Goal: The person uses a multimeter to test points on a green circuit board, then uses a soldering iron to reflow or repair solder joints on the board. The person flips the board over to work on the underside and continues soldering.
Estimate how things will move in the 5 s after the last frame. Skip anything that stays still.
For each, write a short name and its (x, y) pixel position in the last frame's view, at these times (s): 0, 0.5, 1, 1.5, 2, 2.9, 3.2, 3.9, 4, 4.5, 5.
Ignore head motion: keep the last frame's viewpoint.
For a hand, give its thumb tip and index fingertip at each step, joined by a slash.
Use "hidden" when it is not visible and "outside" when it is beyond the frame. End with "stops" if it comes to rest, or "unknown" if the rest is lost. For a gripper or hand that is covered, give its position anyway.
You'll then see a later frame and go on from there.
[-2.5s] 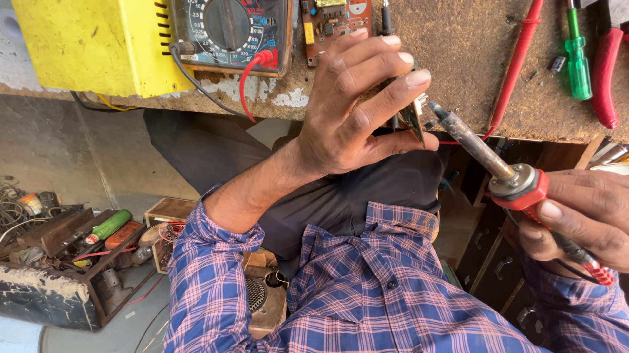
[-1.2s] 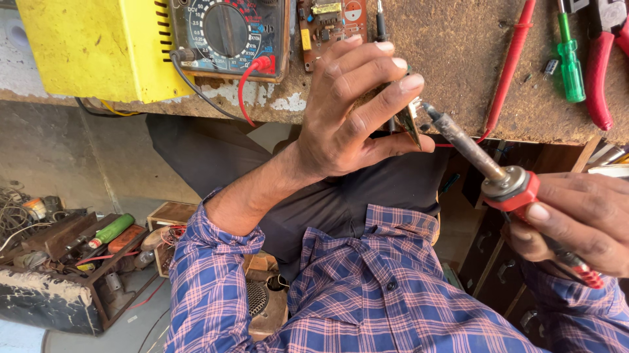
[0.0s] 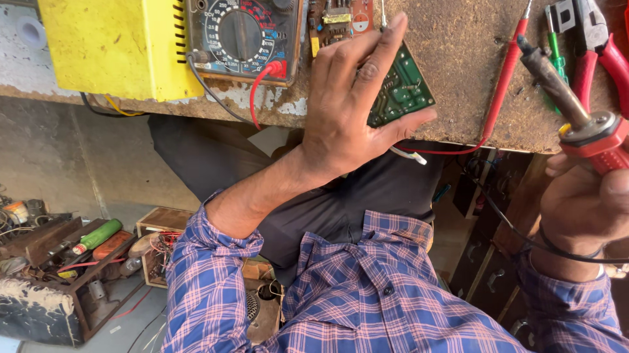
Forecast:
green circuit board: (401, 86) (406, 79) (419, 75) (431, 83) (432, 81) (431, 83) (437, 83) (437, 80) (440, 79) (455, 74) (458, 74)
red and black soldering iron: (594, 137) (580, 138) (524, 153) (521, 150) (520, 152) (521, 154) (523, 153) (508, 161) (522, 156) outside outside
left hand: (431, 122)/(394, 33) (413, 119)/(370, 30) (407, 119)/(402, 43) (417, 123)/(424, 52) (413, 125)/(421, 58) (411, 126)/(425, 61) (415, 124)/(440, 52) (415, 117)/(447, 58) (416, 121)/(446, 54) (430, 111)/(460, 35) (431, 115)/(463, 36)
right hand: (607, 182)/(596, 144) (614, 181)/(596, 147) (542, 178)/(550, 167) (535, 175)/(543, 154) (528, 180)/(537, 165) (534, 181)/(540, 163) (539, 183)/(545, 159) (511, 178)/(512, 165) (526, 179)/(528, 164) outside outside

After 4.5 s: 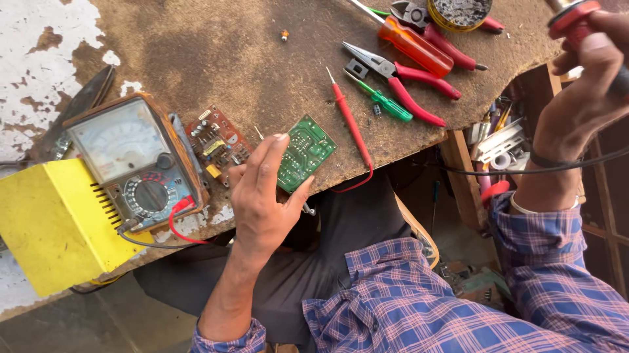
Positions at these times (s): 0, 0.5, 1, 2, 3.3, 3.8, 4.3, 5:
green circuit board: (304, 153) (303, 154) (299, 167) (293, 178) (283, 166) stops
red and black soldering iron: (576, 20) (514, 32) (548, 38) (414, 172) (384, 161) (377, 168) (382, 158) (375, 175)
left hand: (311, 178)/(282, 138) (312, 182)/(281, 139) (310, 193)/(277, 153) (304, 196)/(265, 167) (298, 189)/(257, 154) stops
right hand: (603, 38)/(584, 19) (535, 37)/(529, 26) (566, 56)/(560, 39) (420, 183)/(431, 171) (391, 170)/(398, 157) (384, 176)/(391, 165) (388, 164)/(398, 158) (379, 185)/(385, 178)

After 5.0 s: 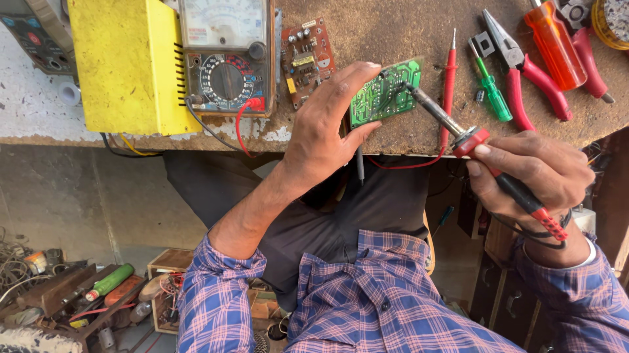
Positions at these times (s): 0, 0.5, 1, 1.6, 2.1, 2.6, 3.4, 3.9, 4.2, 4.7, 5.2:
red and black soldering iron: (473, 143) (473, 144) (472, 143) (467, 147) outside outside (497, 133) (486, 137) (486, 134) (473, 134) (491, 115)
right hand: (470, 155)/(483, 150) (471, 159)/(484, 151) (470, 160)/(485, 152) (466, 162)/(483, 155) outside outside (506, 150)/(523, 138) (490, 155)/(502, 144) (490, 149)/(505, 137) (476, 151)/(489, 144) (506, 130)/(508, 120)

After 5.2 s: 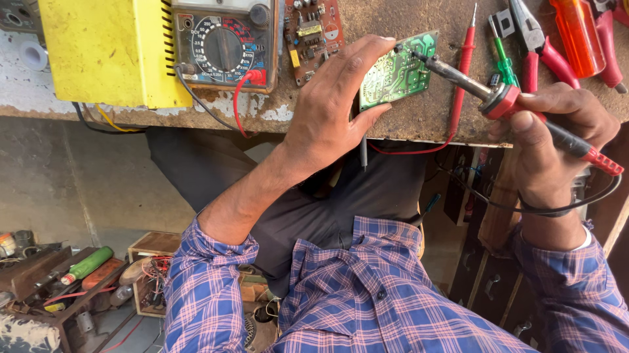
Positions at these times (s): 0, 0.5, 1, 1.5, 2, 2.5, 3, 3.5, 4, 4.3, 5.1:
red and black soldering iron: (505, 102) (487, 118) (493, 121) (489, 124) (481, 125) (485, 125) (488, 123) (540, 104) outside outside (509, 111)
left hand: (389, 109)/(382, 48) (389, 111)/(377, 51) (390, 111)/(381, 50) (391, 113)/(384, 52) (390, 113)/(381, 50) (391, 112)/(383, 53) (389, 112)/(380, 51) (384, 111)/(384, 49) (389, 107)/(394, 39) (391, 109)/(392, 41) (385, 109)/(381, 48)
right hand: (522, 119)/(522, 108) (484, 141)/(501, 130) (492, 143)/(510, 129) (485, 142)/(505, 131) (480, 146)/(495, 136) (479, 145)/(496, 135) (487, 140)/(504, 131) (545, 126)/(558, 113) outside outside (510, 130)/(530, 120)

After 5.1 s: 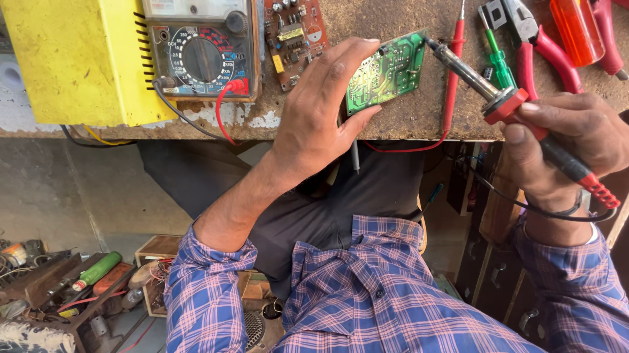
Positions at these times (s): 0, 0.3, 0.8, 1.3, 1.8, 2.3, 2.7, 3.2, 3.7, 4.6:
red and black soldering iron: (507, 106) (509, 106) (514, 103) (512, 103) (511, 100) (518, 103) (528, 92) (524, 99) (610, 80) hidden
left hand: (378, 110)/(368, 51) (379, 110)/(369, 49) (380, 119)/(362, 52) (380, 121)/(362, 52) (379, 118)/(362, 51) (380, 122)/(363, 53) (382, 121)/(365, 52) (381, 122)/(365, 53) (382, 120)/(369, 52) (387, 119)/(383, 43)
right hand: (509, 126)/(529, 114) (513, 125)/(534, 112) (522, 119)/(539, 115) (519, 126)/(538, 109) (519, 120)/(535, 107) (530, 125)/(542, 117) (561, 108)/(553, 102) (556, 114)/(547, 103) (617, 104)/(602, 95) outside

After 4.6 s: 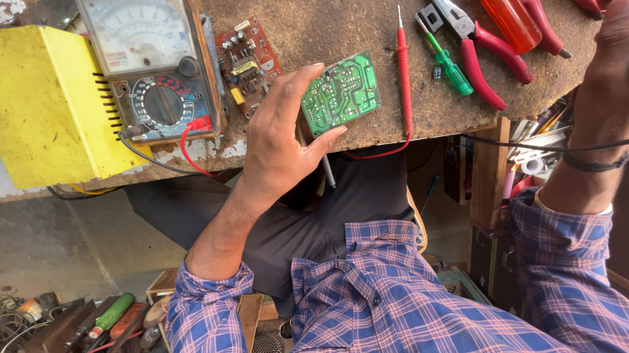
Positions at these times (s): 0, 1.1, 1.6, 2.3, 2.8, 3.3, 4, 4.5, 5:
red and black soldering iron: hidden hidden (496, 85) (436, 132) (435, 123) (443, 135) (447, 133) (454, 124) (448, 134)
left hand: (344, 133)/(318, 67) (344, 133)/(316, 69) (341, 133)/(305, 79) stops
right hand: (614, 35)/(593, 36) (615, 39)/(591, 34) (514, 108)/(514, 88) (445, 150)/(456, 132) (442, 145)/(453, 131) (453, 150)/(461, 135) (457, 149)/(469, 141) (466, 140)/(477, 126) (463, 148)/(473, 137)

